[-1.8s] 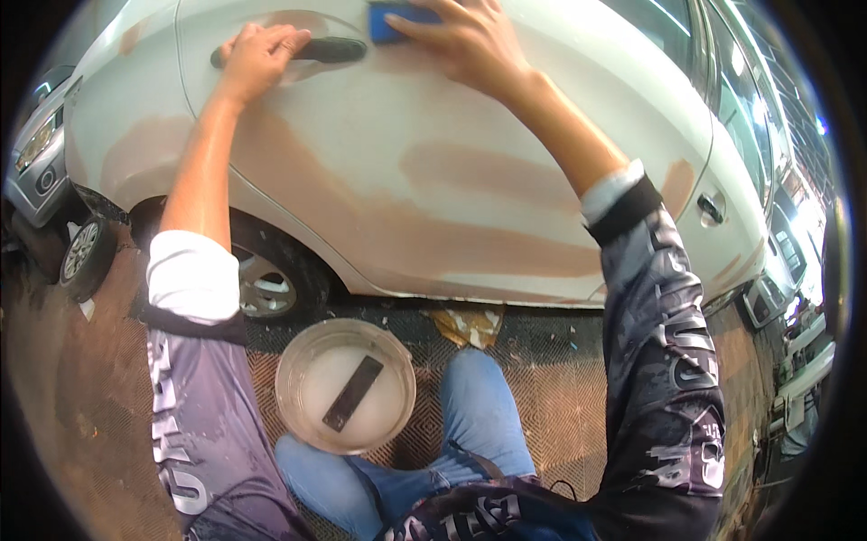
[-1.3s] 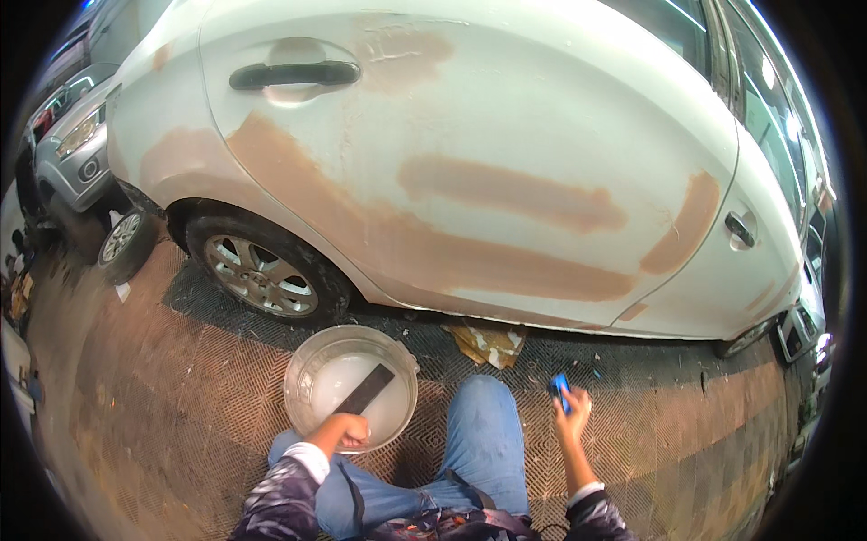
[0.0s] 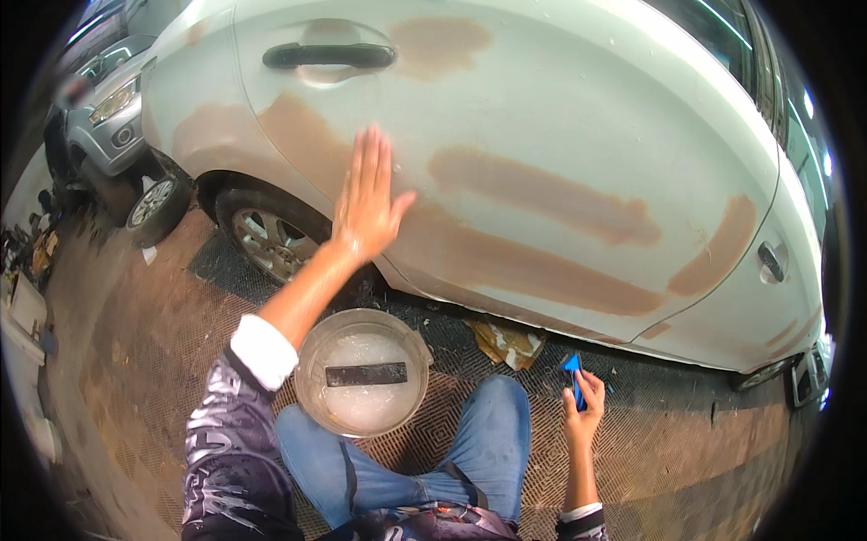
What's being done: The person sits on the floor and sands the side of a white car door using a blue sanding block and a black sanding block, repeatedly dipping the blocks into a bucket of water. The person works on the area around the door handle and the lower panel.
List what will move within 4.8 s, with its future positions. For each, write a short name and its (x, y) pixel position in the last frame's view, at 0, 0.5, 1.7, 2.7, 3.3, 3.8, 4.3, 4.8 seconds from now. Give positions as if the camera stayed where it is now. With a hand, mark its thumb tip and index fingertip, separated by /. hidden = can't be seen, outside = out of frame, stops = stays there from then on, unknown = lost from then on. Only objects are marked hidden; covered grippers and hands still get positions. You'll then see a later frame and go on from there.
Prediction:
blue sanding block: (576, 381) (380, 334) (312, 370) (361, 400) (334, 406) (334, 406) hidden hidden
yellow-backed sandpaper sheet: hidden (372, 335) (334, 362) (315, 372) (313, 366) (319, 372) (320, 374) (311, 369)
left hand: (410, 194)/(387, 138) (364, 340)/(379, 345) (315, 358)/(313, 359) (310, 380)/(309, 367) (298, 367)/(293, 352) (308, 366)/(290, 344) (297, 361)/(291, 341) (314, 359)/(304, 357)
right hand: (566, 393)/(578, 374) (375, 344)/(391, 325) (316, 337)/(325, 329) (353, 391)/(367, 384) (333, 359)/(330, 361) (325, 368)/(331, 359) (333, 365)/(333, 358) (319, 367)/(321, 359)

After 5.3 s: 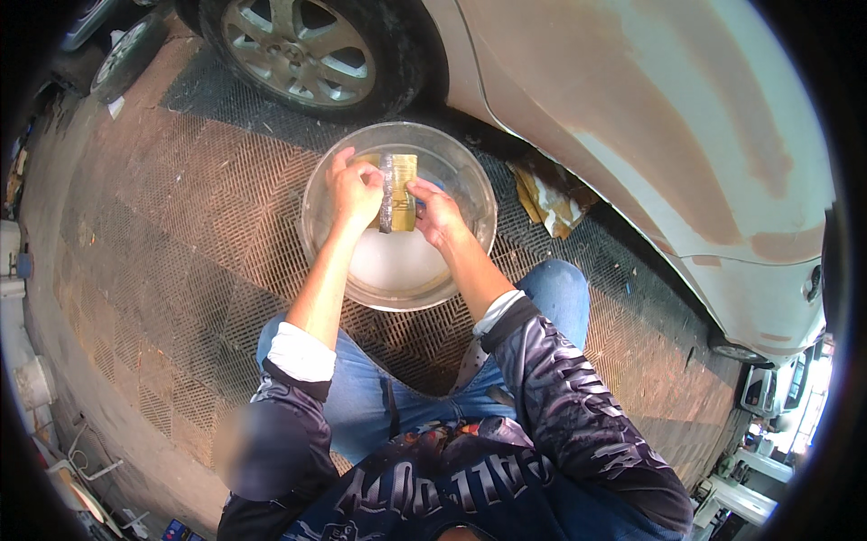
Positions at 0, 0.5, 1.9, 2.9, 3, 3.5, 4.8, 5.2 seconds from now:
yellow-backed sandpaper sheet: (401, 193) (421, 203) (395, 210) stops
black sandpaper piece: (385, 193) (391, 181) (405, 204) hidden hidden hidden hidden hidden
left hand: (374, 172)/(372, 171) (371, 156)/(373, 158) (403, 200)/(405, 191) unknown
right hand: (408, 184)/(405, 177) (398, 200)/(424, 151) unknown

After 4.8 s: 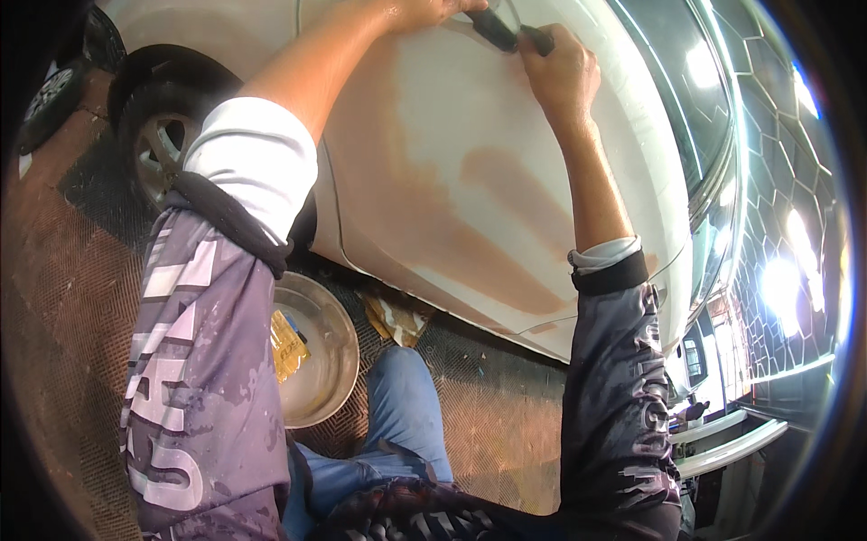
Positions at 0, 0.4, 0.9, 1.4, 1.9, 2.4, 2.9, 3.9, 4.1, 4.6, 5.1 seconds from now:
black sandpaper piece: (538, 39) (532, 49) (527, 49) (533, 53) (541, 50) (524, 52) (538, 46) (517, 61) (520, 71) (509, 60) (498, 64)
right hand: (520, 42)/(534, 45) (520, 41)/(533, 47) (518, 44)/(532, 49) (526, 45)/(540, 49) (523, 44)/(537, 50) (513, 54)/(527, 61) (523, 39)/(533, 57) (504, 55)/(511, 69) (506, 56)/(512, 71) (506, 57)/(513, 71) (487, 56)/(499, 68)

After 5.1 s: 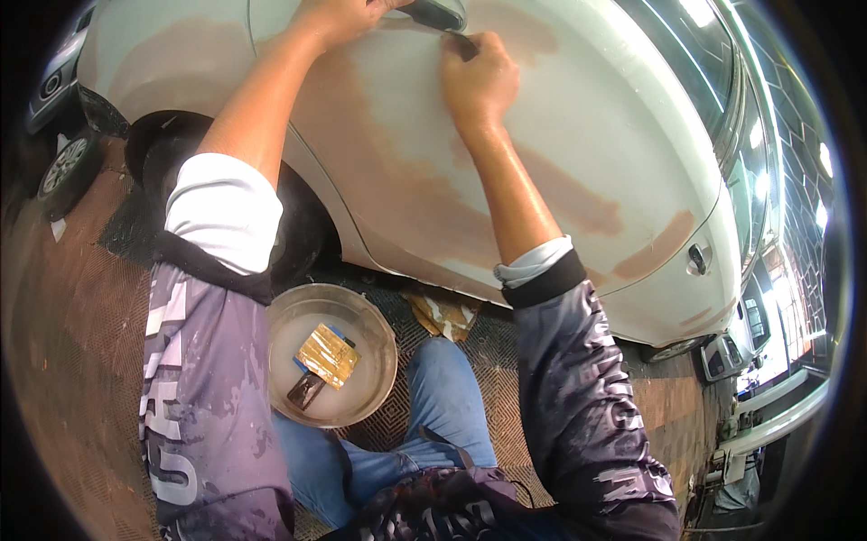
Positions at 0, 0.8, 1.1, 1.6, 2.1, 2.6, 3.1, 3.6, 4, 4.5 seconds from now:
black sandpaper piece: (462, 45) (481, 17) (482, 27) (480, 27) (472, 19) (482, 16) (420, 204) hidden hidden hidden
left hand: outside outside outside outside outside outside outside (295, 387)/(290, 391) (342, 290)/(339, 301) (329, 142)/(320, 144)
right hand: (448, 40)/(465, 48) (475, 16)/(491, 22) (475, 24)/(491, 26) (482, 25)/(492, 24) (478, 20)/(488, 18) (487, 4)/(494, 2) (401, 206)/(408, 207) (320, 371)/(315, 368) (332, 375)/(328, 370) (323, 374)/(320, 367)

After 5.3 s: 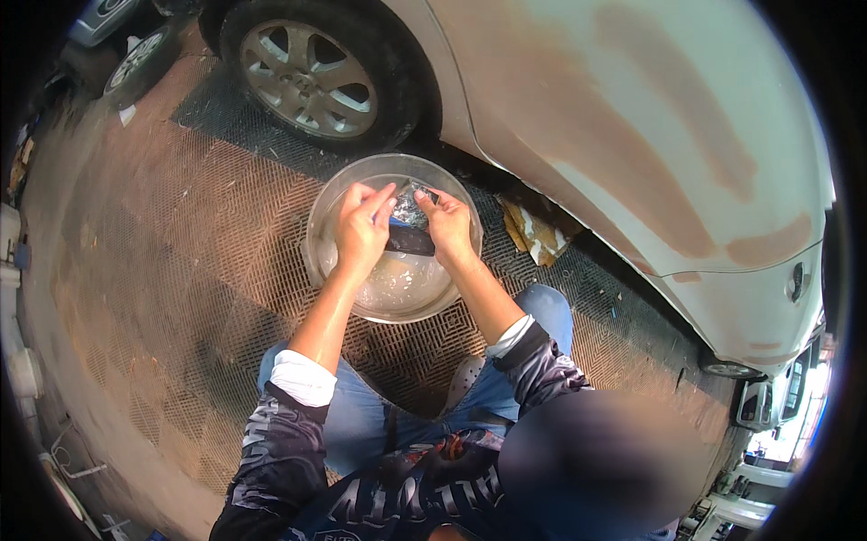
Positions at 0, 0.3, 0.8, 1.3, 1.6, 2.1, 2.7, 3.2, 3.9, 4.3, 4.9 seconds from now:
black sandpaper piece: (410, 204) (411, 195) (425, 225) (484, 123) outside outside outside hidden hidden outside (478, 145)
left hand: (390, 207)/(390, 186) (409, 220)/(415, 190) (415, 206)/(413, 208) (449, 116)/(442, 112) unknown
right hand: (417, 191)/(412, 188) (435, 185)/(422, 183) (427, 202)/(426, 195) (482, 106)/(484, 121) outside outside outside outside unknown

